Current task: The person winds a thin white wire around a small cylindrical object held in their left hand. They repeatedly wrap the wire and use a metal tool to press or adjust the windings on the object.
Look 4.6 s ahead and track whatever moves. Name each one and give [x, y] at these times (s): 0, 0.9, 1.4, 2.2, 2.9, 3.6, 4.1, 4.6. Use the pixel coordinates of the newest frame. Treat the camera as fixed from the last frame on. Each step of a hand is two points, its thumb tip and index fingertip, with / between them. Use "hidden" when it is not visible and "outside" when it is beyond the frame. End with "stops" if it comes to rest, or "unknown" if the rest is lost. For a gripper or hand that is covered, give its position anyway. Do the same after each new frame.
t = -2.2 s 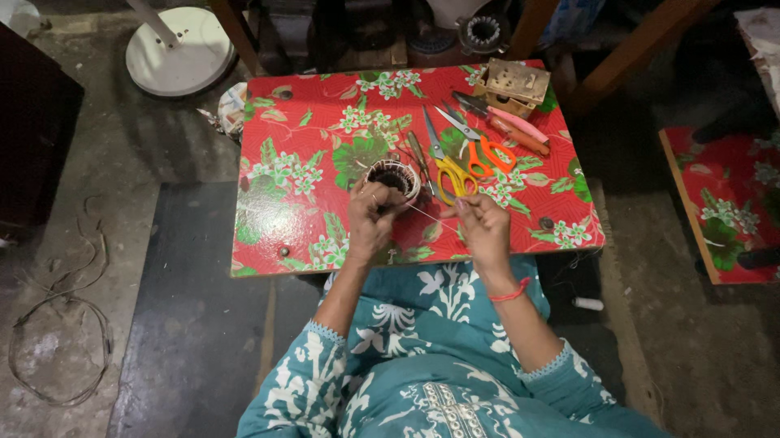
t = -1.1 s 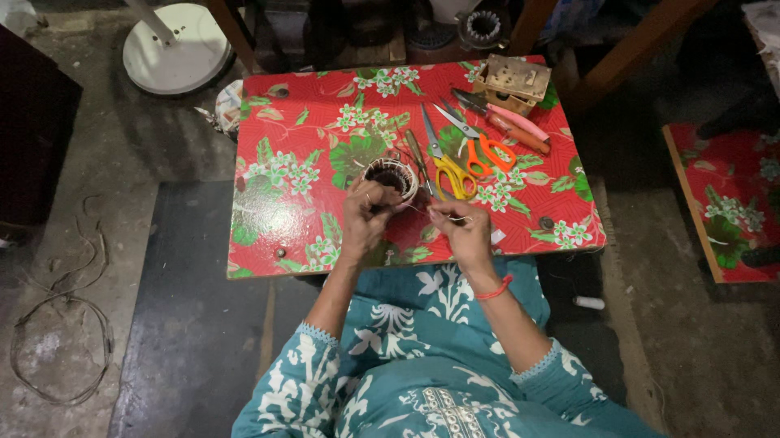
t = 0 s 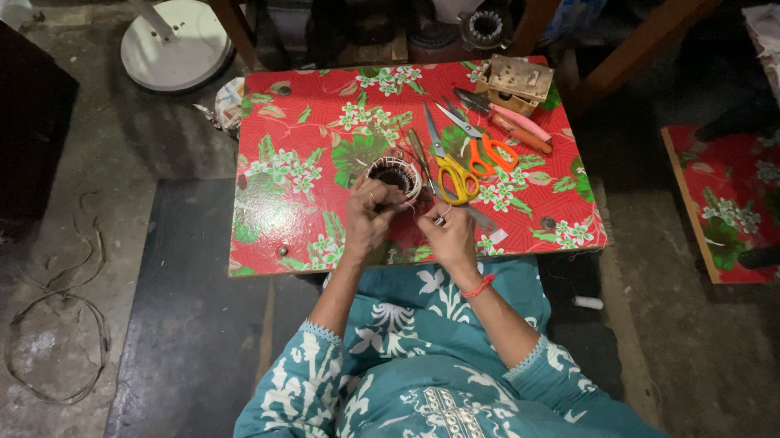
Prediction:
thin white wire: [416, 214] [414, 209] [413, 206] [407, 205] [413, 212] [417, 196] [406, 212] [409, 212]
right hand: [423, 218]/[427, 221] [416, 214]/[419, 212] [418, 206]/[417, 199] [409, 210]/[398, 202] [412, 185]/[408, 178] [428, 177]/[433, 176] [421, 199]/[423, 194] [416, 204]/[413, 198]

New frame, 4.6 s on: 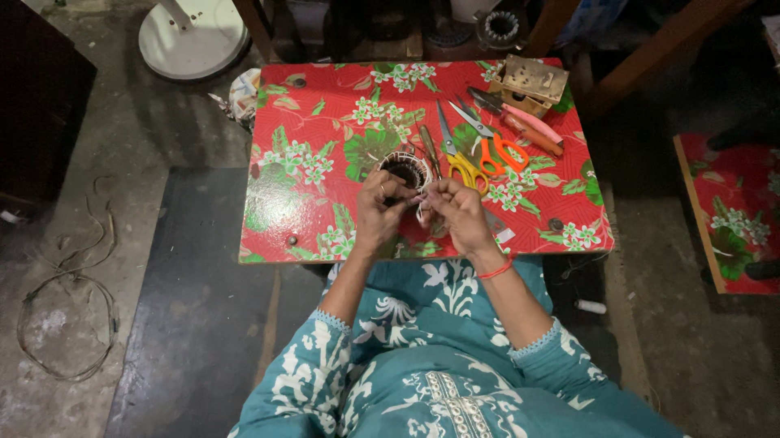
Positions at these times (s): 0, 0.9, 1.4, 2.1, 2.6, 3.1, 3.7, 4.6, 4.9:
thin white wire: [422, 206] [443, 217] [451, 209] [430, 197] [427, 183] [411, 166] [426, 212] [414, 197] [430, 217]
right hand: [430, 198]/[427, 191] [455, 226]/[449, 212] [471, 228]/[463, 227] [432, 202]/[437, 196] [442, 162]/[440, 173] [405, 152]/[414, 168] [410, 236]/[419, 243] [414, 203]/[424, 214] [408, 248]/[423, 258]

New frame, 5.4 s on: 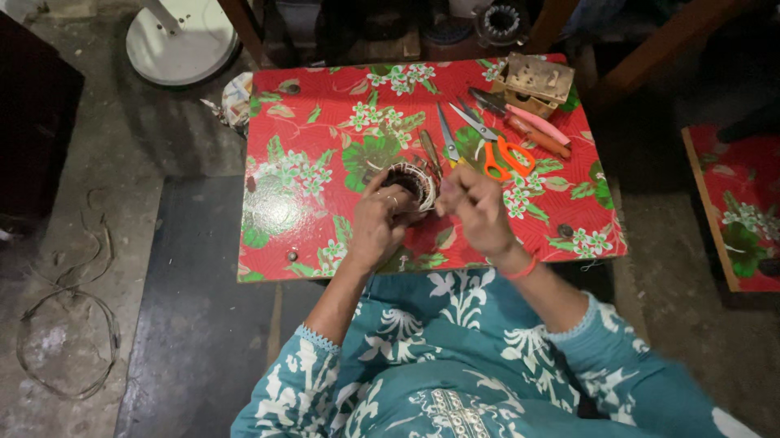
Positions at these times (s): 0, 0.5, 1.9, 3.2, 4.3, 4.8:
thin white wire: [435, 202] [429, 176] [449, 224] [439, 216] [430, 215] [430, 213]
right hand: [447, 181]/[449, 199] [432, 148]/[440, 168] [490, 251]/[492, 249] [450, 198]/[455, 202] [440, 206]/[440, 206] [438, 206]/[437, 202]

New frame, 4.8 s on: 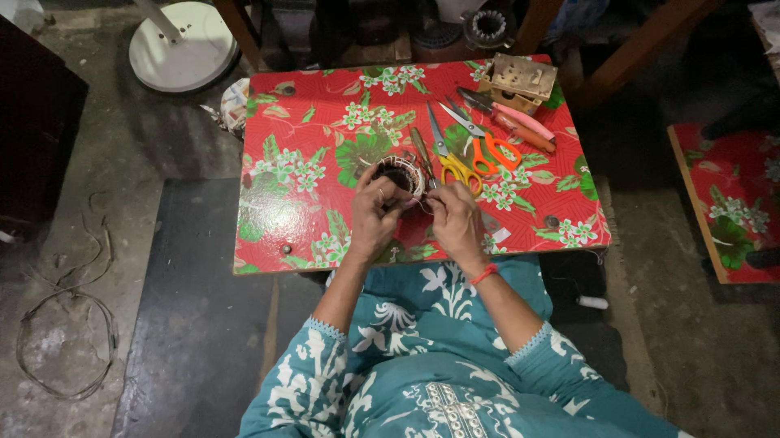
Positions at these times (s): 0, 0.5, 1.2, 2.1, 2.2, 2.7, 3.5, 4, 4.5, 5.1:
thin white wire: [425, 207] [421, 200] [423, 201] [415, 200] [417, 200] [409, 196] [412, 184] [413, 178] [407, 191] [412, 204]
right hand: [433, 200]/[432, 196] [428, 201]/[427, 194] [428, 200]/[431, 191] [424, 203]/[406, 193] [422, 205]/[406, 193] [423, 210]/[412, 199] [418, 179]/[411, 170] [421, 177]/[404, 163] [412, 185]/[406, 181] [405, 183]/[396, 183]

